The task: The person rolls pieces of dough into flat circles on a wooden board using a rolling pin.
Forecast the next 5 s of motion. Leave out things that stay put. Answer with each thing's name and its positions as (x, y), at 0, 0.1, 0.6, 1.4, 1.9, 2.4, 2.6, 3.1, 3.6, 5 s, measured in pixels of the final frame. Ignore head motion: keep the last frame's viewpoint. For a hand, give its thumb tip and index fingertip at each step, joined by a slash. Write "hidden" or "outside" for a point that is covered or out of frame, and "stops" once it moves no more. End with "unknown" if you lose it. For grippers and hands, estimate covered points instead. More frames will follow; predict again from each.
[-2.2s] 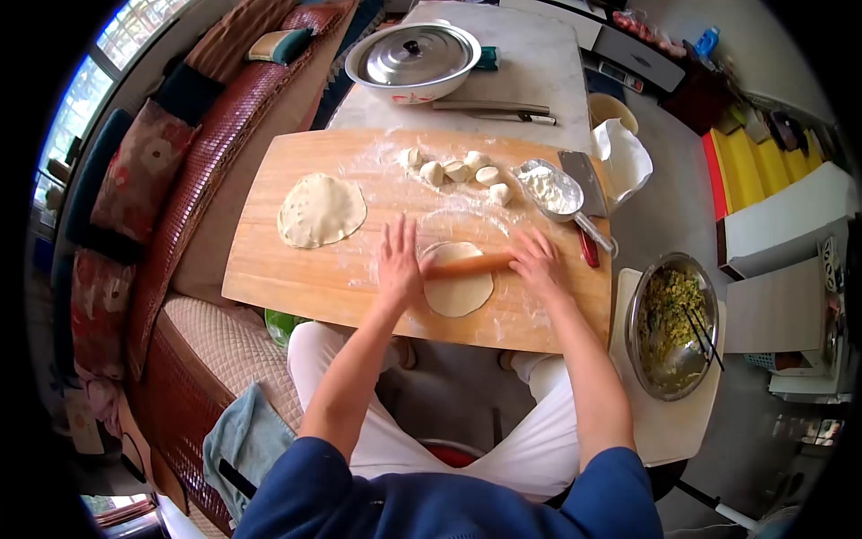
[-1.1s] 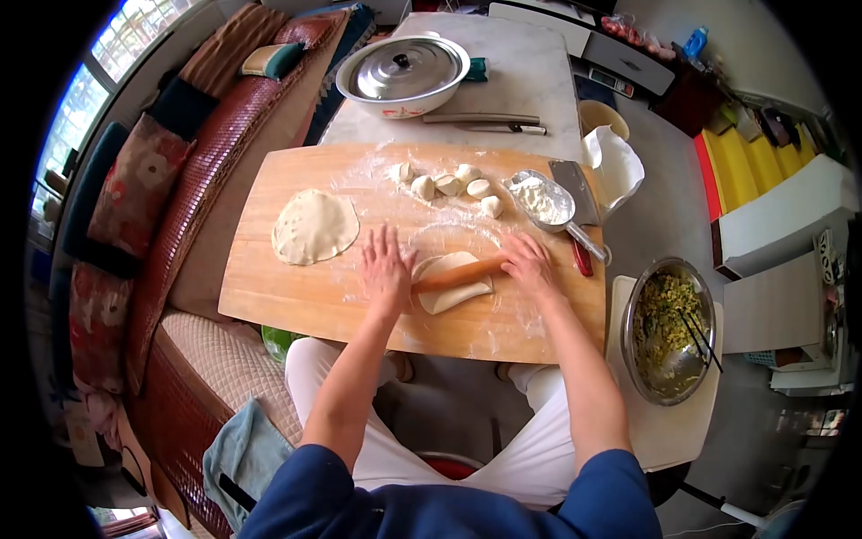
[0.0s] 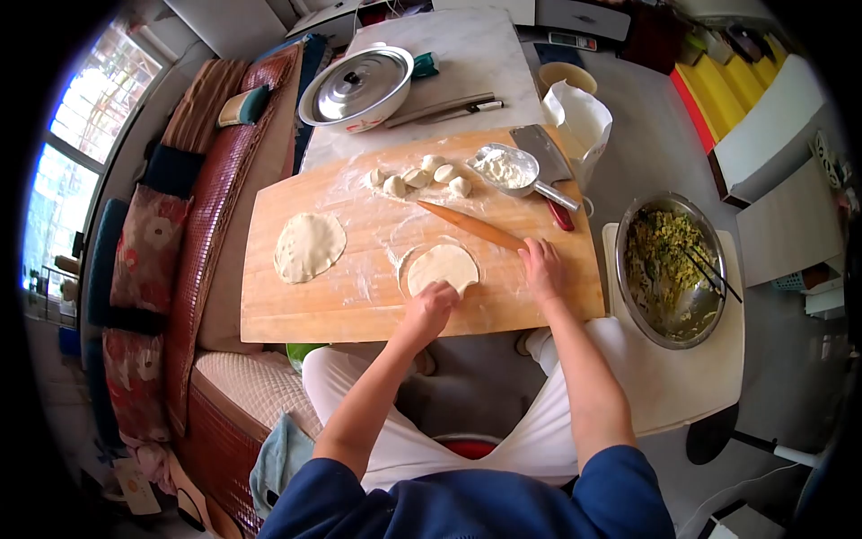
wooden rolling pin: (477, 228) (477, 228) (475, 226) (475, 225) (481, 221) (466, 296) (446, 253) (449, 261) (449, 255) (485, 213)
flat dough circle: (443, 271) (443, 273) (442, 275) (446, 277) (446, 277) (446, 277) (446, 277) (446, 277) (446, 277) (427, 251)
left hand: (450, 305)/(455, 301) (449, 312)/(454, 309) (485, 284)/(470, 243) (446, 239)/(432, 210) (451, 248)/(438, 221) (425, 324)/(406, 292) (413, 267)/(387, 239) (425, 283)/(402, 245) (424, 272)/(402, 238) (451, 262)/(449, 261)
right hand: (520, 251)/(527, 240) (521, 250)/(527, 240) (521, 249)/(527, 239) (521, 248)/(528, 237) (525, 247)/(531, 237) (508, 288)/(509, 272) (485, 246)/(483, 232) (491, 252)/(483, 238) (487, 251)/(481, 229) (517, 248)/(529, 234)

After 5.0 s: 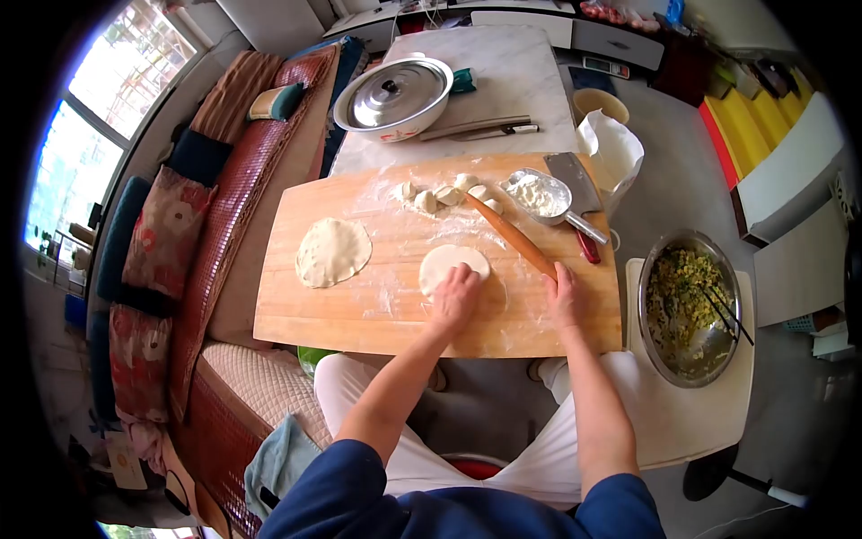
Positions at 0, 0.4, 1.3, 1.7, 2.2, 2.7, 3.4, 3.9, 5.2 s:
wooden rolling pin: (515, 239) (515, 238) (492, 295) (470, 263) (470, 266) (471, 268) (487, 313) (486, 313) (531, 235)
left hand: (477, 284)/(474, 283) (452, 249)/(450, 247) (446, 317)/(431, 275) (442, 274)/(421, 243) (441, 279)/(418, 248) (435, 271)/(413, 243) (454, 332)/(437, 295) (453, 338)/(437, 299) (492, 275)/(471, 246)
right hand: (543, 276)/(556, 263) (544, 275)/(556, 262) (535, 311)/(539, 291) (511, 262)/(507, 248) (510, 265)/(505, 252) (511, 265)/(505, 249) (529, 309)/(523, 295) (531, 302)/(522, 289) (557, 283)/(565, 271)

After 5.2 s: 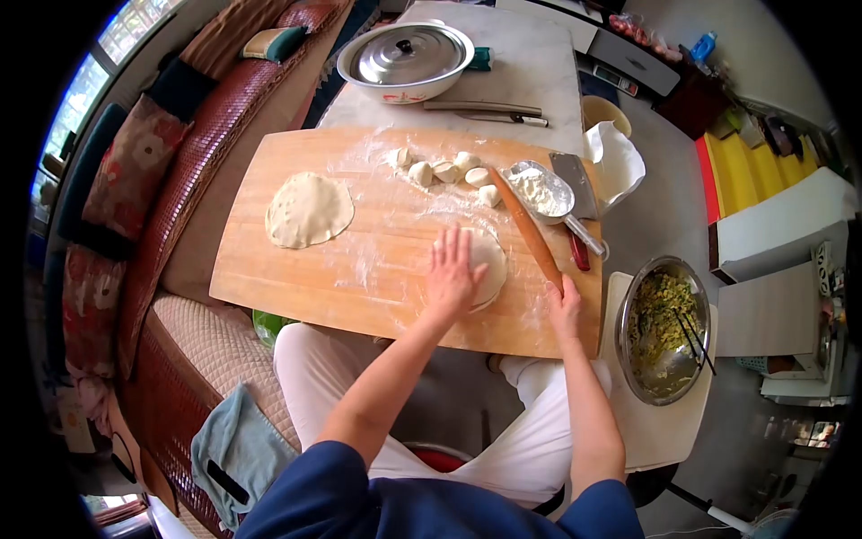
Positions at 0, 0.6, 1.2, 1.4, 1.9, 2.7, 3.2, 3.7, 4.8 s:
wooden rolling pin: (528, 230) (519, 236) (442, 264) (447, 257) (449, 257) (454, 285) (462, 296) (467, 305) (476, 300)
flat dough circle: (470, 268) (425, 251) (426, 264) stops
left hand: (483, 265)/(466, 231) (450, 264)/(443, 226) (409, 284)/(392, 247) (417, 267)/(395, 231) (413, 263)/(390, 229) (426, 305)/(408, 265) (428, 320)/(420, 278) (429, 331)/(422, 290) (432, 292)/(424, 256)
right hand: (546, 284)/(555, 273) (541, 284)/(554, 272) (489, 259)/(483, 242) (493, 257)/(488, 244) (492, 257)/(488, 243) (495, 284)/(489, 266) (502, 300)/(497, 281) (507, 305)/(502, 287) (518, 307)/(517, 288)

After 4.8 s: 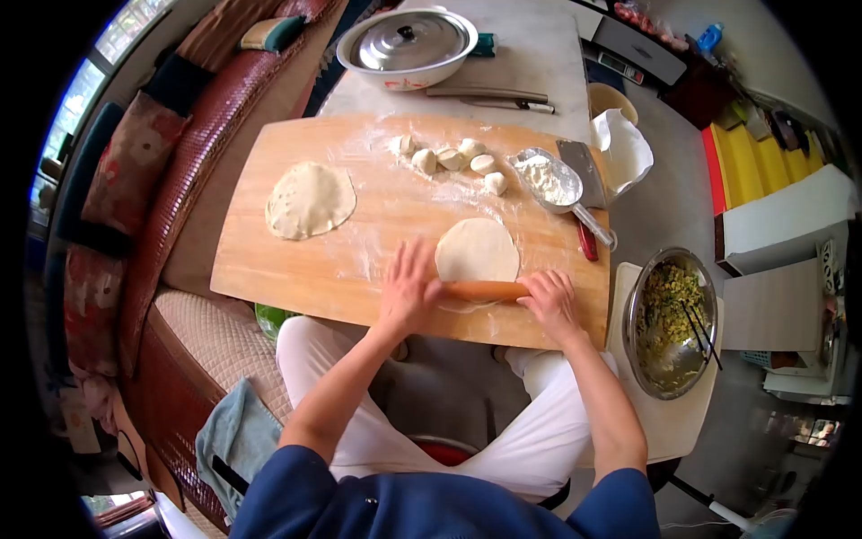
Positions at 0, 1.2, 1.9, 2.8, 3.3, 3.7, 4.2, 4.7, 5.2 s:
wooden rolling pin: (482, 291) (464, 268) (504, 224) (479, 273) (531, 237) (476, 262) (475, 253) (515, 222) (480, 238)
flat dough circle: (477, 260) (477, 260) (446, 265) (433, 261) (446, 264) (432, 265) (432, 265) (448, 265) (440, 264)
left hand: (437, 282)/(429, 246) (429, 299)/(411, 257) (480, 277)/(461, 238) (444, 302)/(435, 255) (476, 282)/(470, 235) (438, 301)/(427, 252) (443, 278)/(425, 231) (478, 288)/(475, 242) (450, 259)/(430, 213)
right hand: (525, 298)/(524, 279) (508, 266)/(503, 250) (540, 264)/(548, 249) (520, 279)/(518, 260) (564, 286)/(574, 270) (518, 268)/(517, 250) (518, 263)/(516, 237) (545, 264)/(551, 245) (520, 245)/(517, 222)

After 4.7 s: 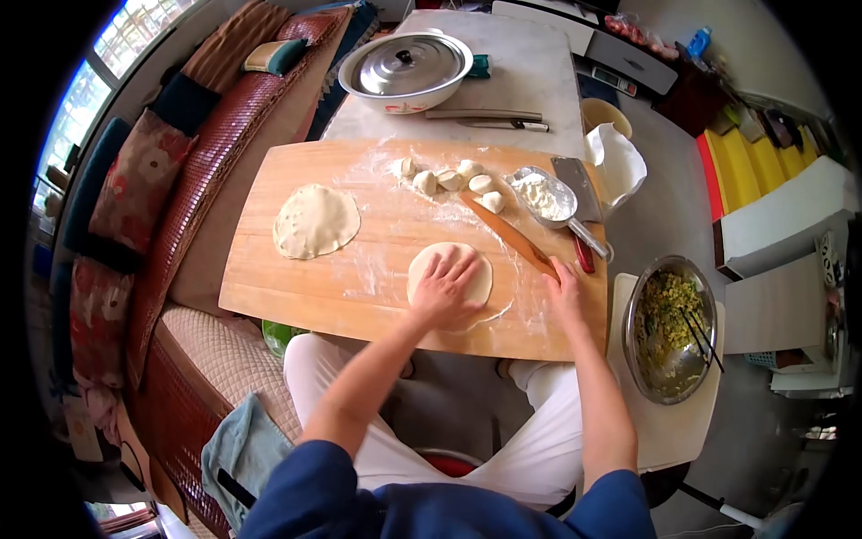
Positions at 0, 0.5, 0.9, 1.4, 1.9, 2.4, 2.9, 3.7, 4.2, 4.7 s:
wooden rolling pin: (513, 239) (480, 255) (492, 295) (519, 279) (472, 245) (476, 254) (504, 269) (521, 253) (521, 253) (528, 249)
flat dough circle: (450, 282) (442, 280) (442, 280) (439, 281) (433, 276) (433, 276) (440, 281) (439, 274) (443, 273) (304, 224)
left hand: (479, 303)/(475, 259) (451, 276)/(431, 232) (458, 325)/(445, 283) (443, 313)/(463, 282) (440, 262)/(416, 222) (440, 252)/(415, 218) (442, 303)/(448, 260) (413, 273)/(397, 246) (426, 258)/(420, 247) (291, 247)/(274, 233)
right hand: (543, 278)/(548, 259) (518, 261)/(515, 238) (535, 308)/(527, 288) (560, 306)/(563, 285) (514, 252)/(510, 231) (516, 267)/(512, 242) (541, 296)/(545, 276) (544, 292)/(555, 278) (546, 300)/(557, 288) (548, 296)/(557, 287)

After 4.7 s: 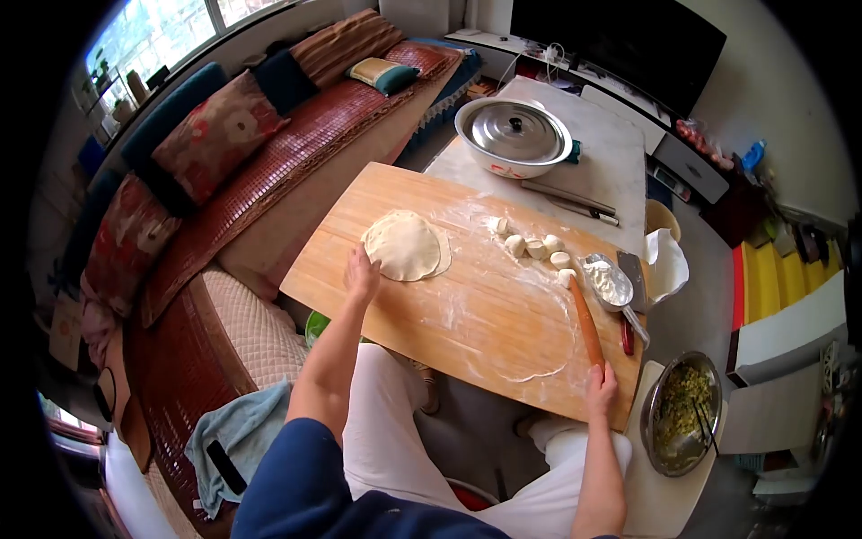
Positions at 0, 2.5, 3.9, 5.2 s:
wooden rolling pin: (587, 323) (726, 481) (601, 335) (591, 323)
small dough piece: (566, 278) (566, 278) (566, 278) (515, 321)
right hand: (595, 366)/(602, 361) (683, 516)/(700, 509) (596, 378)/(610, 369) (590, 370)/(605, 360)

